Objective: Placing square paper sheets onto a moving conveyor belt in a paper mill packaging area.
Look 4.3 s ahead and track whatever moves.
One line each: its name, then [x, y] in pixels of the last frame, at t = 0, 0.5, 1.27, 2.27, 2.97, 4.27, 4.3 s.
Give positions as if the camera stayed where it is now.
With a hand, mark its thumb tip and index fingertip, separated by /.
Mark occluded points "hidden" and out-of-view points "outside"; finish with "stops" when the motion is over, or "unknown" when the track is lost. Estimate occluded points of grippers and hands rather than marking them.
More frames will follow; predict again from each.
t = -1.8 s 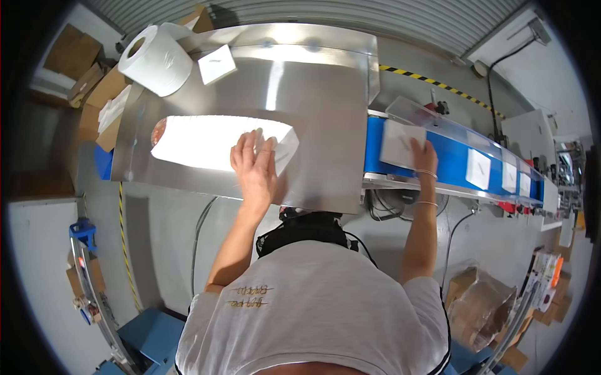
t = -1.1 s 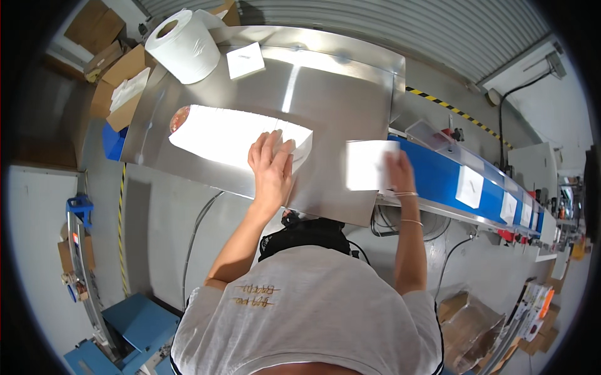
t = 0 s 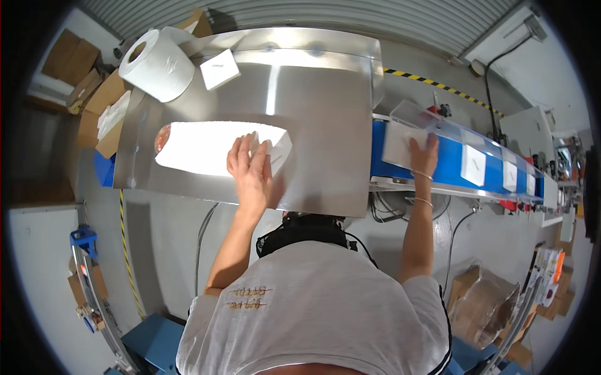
row of folded white paper sheets: [222, 147] [215, 146] [211, 146] [207, 146] stops
square white paper bundle: [404, 145] [434, 152] [434, 152] [434, 152] hidden hidden hidden
square white paper bundle: hidden [295, 152] [495, 170] [495, 170] [495, 170] hidden hidden
square white paper bundle: hidden hidden [285, 152] [524, 182] stops
square white paper bundle: hidden hidden hidden [350, 146] [505, 175] stops
square white paper bundle: hidden hidden hidden hidden [267, 148] [469, 162] [469, 162]
left hand: [264, 159]/[266, 144] [272, 158]/[265, 142] [258, 161]/[256, 144] [241, 160]/[240, 143] [242, 156]/[238, 138] [228, 157]/[231, 143] [229, 157]/[232, 144]
right hand: [412, 139]/[431, 131] [309, 155]/[309, 139] [303, 151]/[302, 137] [364, 137]/[367, 145] [286, 144]/[285, 135] [403, 135]/[415, 131] [401, 131]/[416, 125]

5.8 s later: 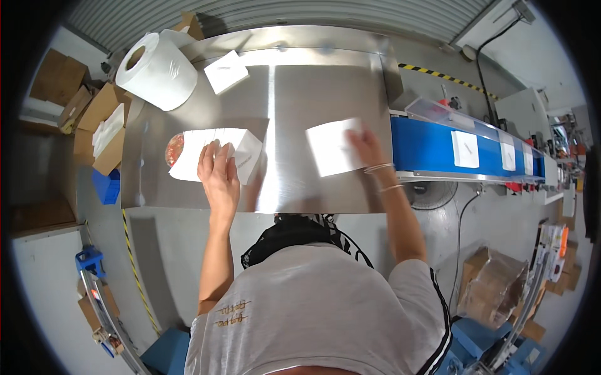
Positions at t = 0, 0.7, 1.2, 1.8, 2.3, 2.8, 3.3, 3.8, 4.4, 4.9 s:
square white paper bundle: [336, 146] [460, 154] [460, 154] [460, 154] [460, 154] [460, 154] hidden hidden hidden hidden
square white paper bundle: hidden [231, 160] [411, 134] [485, 154] [485, 154] [485, 154] [485, 154] hidden hidden hidden
square white paper bundle: hidden hidden hidden hidden [311, 143] [491, 163] stops
square white paper bundle: hidden hidden hidden hidden hidden hidden [370, 137] [536, 172] stops
square white paper bundle: hidden hidden hidden hidden hidden hidden hidden hidden [301, 141] [496, 158]
left hand: [230, 162]/[229, 144] [244, 159]/[237, 141] [232, 160]/[232, 145] [232, 160]/[236, 146] [219, 160]/[218, 144] [230, 165]/[234, 152] [210, 162]/[208, 147] [215, 161]/[216, 149] [206, 162]/[201, 147] [214, 164]/[217, 151]
right hand: [345, 132]/[348, 134] [266, 154]/[259, 129] [421, 131]/[439, 126] [263, 141]/[257, 122] [341, 130]/[342, 129] [303, 142]/[301, 114] [382, 127]/[388, 126] [302, 130]/[305, 106] [337, 128]/[339, 128] [335, 131]/[337, 114]

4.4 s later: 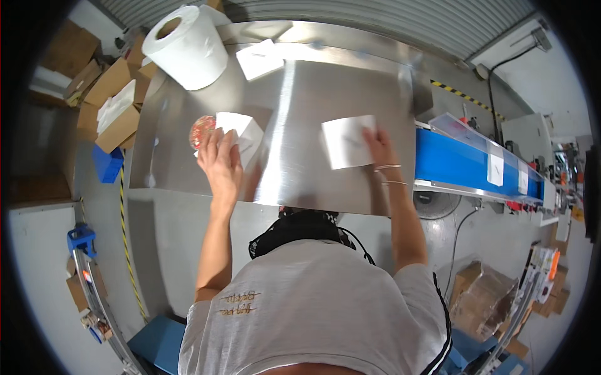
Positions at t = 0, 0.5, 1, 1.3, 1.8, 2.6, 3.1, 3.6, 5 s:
row of folded white paper sheets: [235, 139] [219, 140] [258, 151] [408, 167] [456, 183] [465, 193] [490, 196] [506, 207] [540, 229]
square white paper bundle: [349, 142] [508, 179] [508, 179] [508, 179] [508, 179] [508, 179] hidden hidden hidden
square white paper bundle: hidden hidden [313, 137] [423, 153] [477, 169] [477, 169] [477, 169] [477, 169] hidden
square white paper bundle: hidden hidden hidden hidden hidden [475, 184] [503, 192] [546, 227] [546, 227]
left hand: [232, 149]/[231, 132] [242, 152]/[248, 139] [227, 143]/[222, 122] [315, 164]/[311, 145] [363, 176]/[373, 160] [360, 176]/[367, 164] [356, 173]/[362, 161] [396, 184]/[410, 179] [391, 184]/[396, 176]
right hand: [363, 131]/[364, 132] [361, 134]/[365, 118] [327, 127]/[325, 123] [432, 146]/[434, 144] [432, 159]/[439, 147] [375, 163]/[370, 145] [424, 154]/[423, 147] [468, 161]/[473, 155] [430, 206]/[434, 202]

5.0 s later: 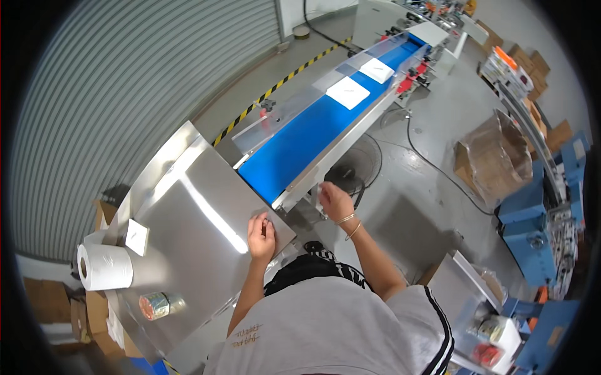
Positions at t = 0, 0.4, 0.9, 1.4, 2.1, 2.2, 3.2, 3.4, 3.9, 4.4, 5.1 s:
left hand: [269, 223]/[266, 214] [289, 241]/[285, 227] [292, 235]/[290, 222] [308, 267]/[307, 251] [375, 350]/[377, 348] [397, 361]/[401, 361] [453, 332]/[463, 320] [452, 328]/[462, 314] [483, 303]/[483, 292] [488, 306]/[488, 294] [477, 352]/[488, 346]
right hand: [321, 195]/[321, 187] [328, 281]/[331, 278] [340, 325]/[340, 326] [336, 353]/[335, 352] outside outside outside outside outside outside outside

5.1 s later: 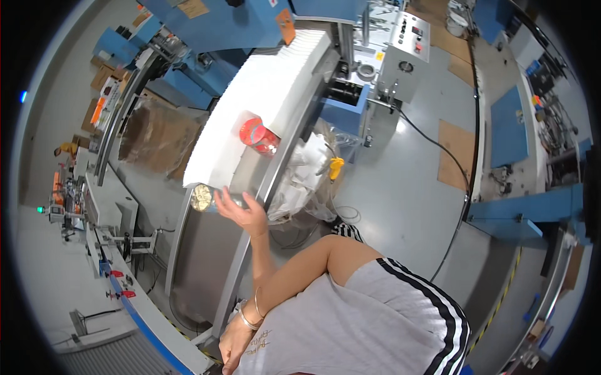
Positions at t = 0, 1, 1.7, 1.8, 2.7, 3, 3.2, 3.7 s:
left hand: [244, 193]/[224, 187] [454, 183]/[455, 176] [443, 144]/[439, 142] [443, 143]/[440, 141] [451, 123]/[447, 122] [446, 126]/[441, 127] [443, 132]/[438, 133] [422, 182]/[416, 184]
right hand: [225, 372]/[240, 368] [458, 188]/[430, 212] [438, 49]/[426, 70] [438, 47]/[427, 68] [464, 41]/[460, 56] [466, 42]/[468, 60] [474, 59]/[475, 78] [512, 243]/[503, 250]

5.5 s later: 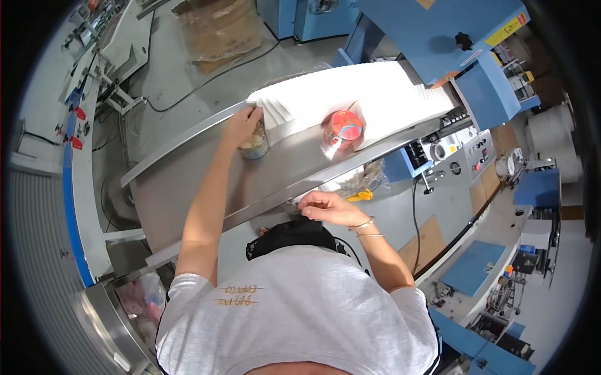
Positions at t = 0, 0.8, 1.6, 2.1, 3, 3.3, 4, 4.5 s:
blue can with gold top: [253, 142] [258, 175] [280, 166] [278, 170] stops
long row of folded white paper sheets: [329, 94] [326, 95] [330, 92] [328, 94] [325, 98] [324, 98] [325, 96] [312, 100]
left hand: [260, 110]/[254, 114] [252, 107]/[251, 115] [254, 108]/[256, 118] [268, 104]/[244, 110] [274, 108]/[252, 107] [273, 108]/[251, 107] [274, 106]/[256, 102] [260, 115]/[245, 109]
right hand: [306, 211]/[300, 208] [311, 174]/[306, 159] [298, 176]/[298, 140] [333, 152]/[336, 125] [387, 69]/[388, 70] [387, 70]/[387, 69] [387, 76]/[387, 77] [354, 78]/[368, 80]

